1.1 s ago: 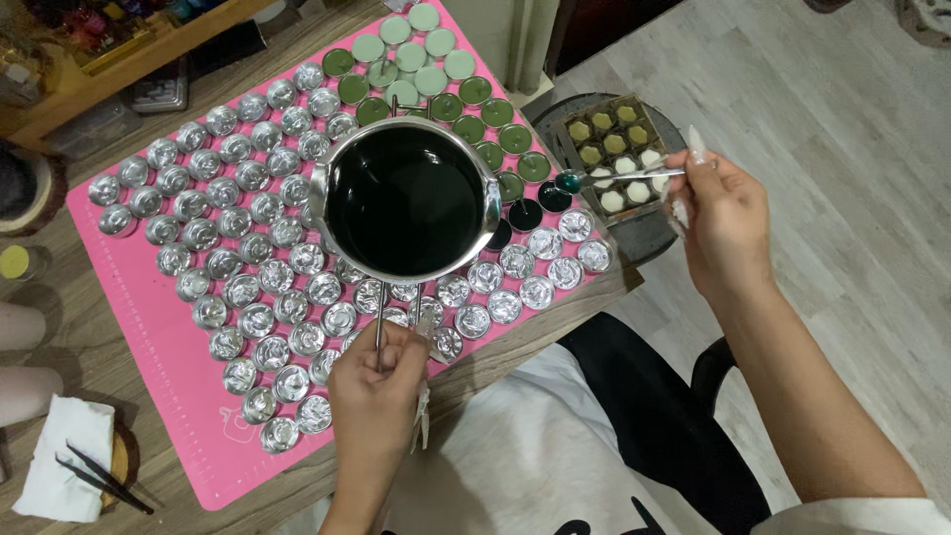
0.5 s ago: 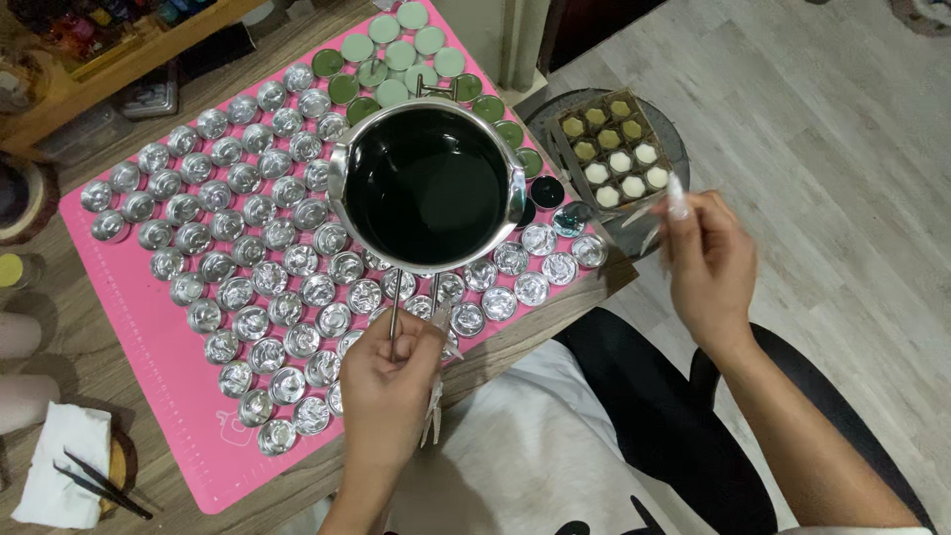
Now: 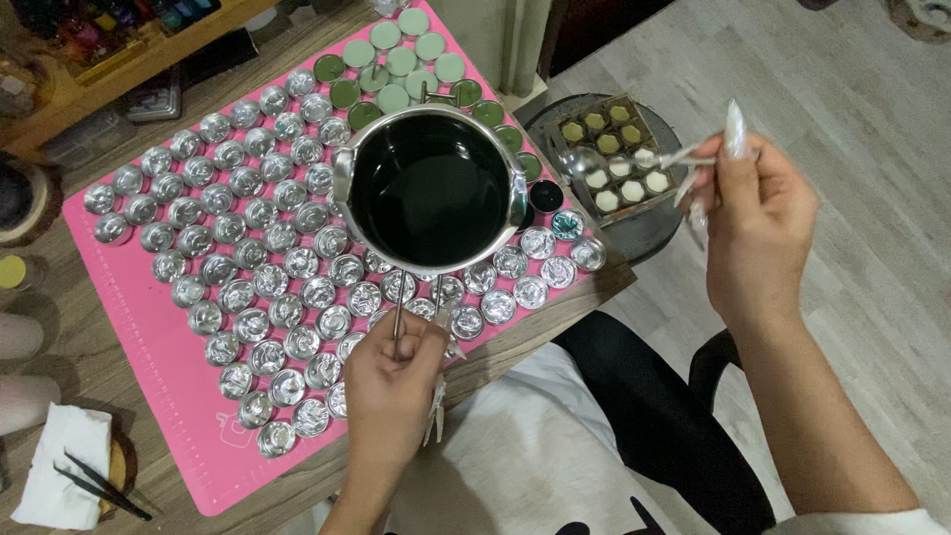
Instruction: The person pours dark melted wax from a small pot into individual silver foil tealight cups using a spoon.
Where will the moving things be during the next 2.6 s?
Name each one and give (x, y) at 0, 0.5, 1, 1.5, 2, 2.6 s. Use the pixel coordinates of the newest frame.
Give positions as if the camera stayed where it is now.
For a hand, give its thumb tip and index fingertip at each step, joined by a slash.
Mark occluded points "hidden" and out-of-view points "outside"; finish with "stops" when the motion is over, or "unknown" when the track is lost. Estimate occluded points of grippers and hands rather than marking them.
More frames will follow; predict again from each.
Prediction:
small steel melting pot: (431, 190) (469, 187) (464, 189) (459, 194) (458, 190) (466, 188)
metal spoon: (648, 160) (553, 186) (552, 182) (627, 198) (622, 225) (555, 186)
left hand: (442, 326)/(433, 350) (469, 325)/(458, 348) (468, 327)/(457, 349) (465, 326)/(452, 351) (462, 324)/(451, 347) (469, 319)/(457, 348)
right hand: (729, 141)/(695, 155) (590, 152)/(569, 169) (631, 142)/(605, 163) (708, 174)/(680, 187) (654, 218)/(639, 223) (592, 161)/(569, 174)

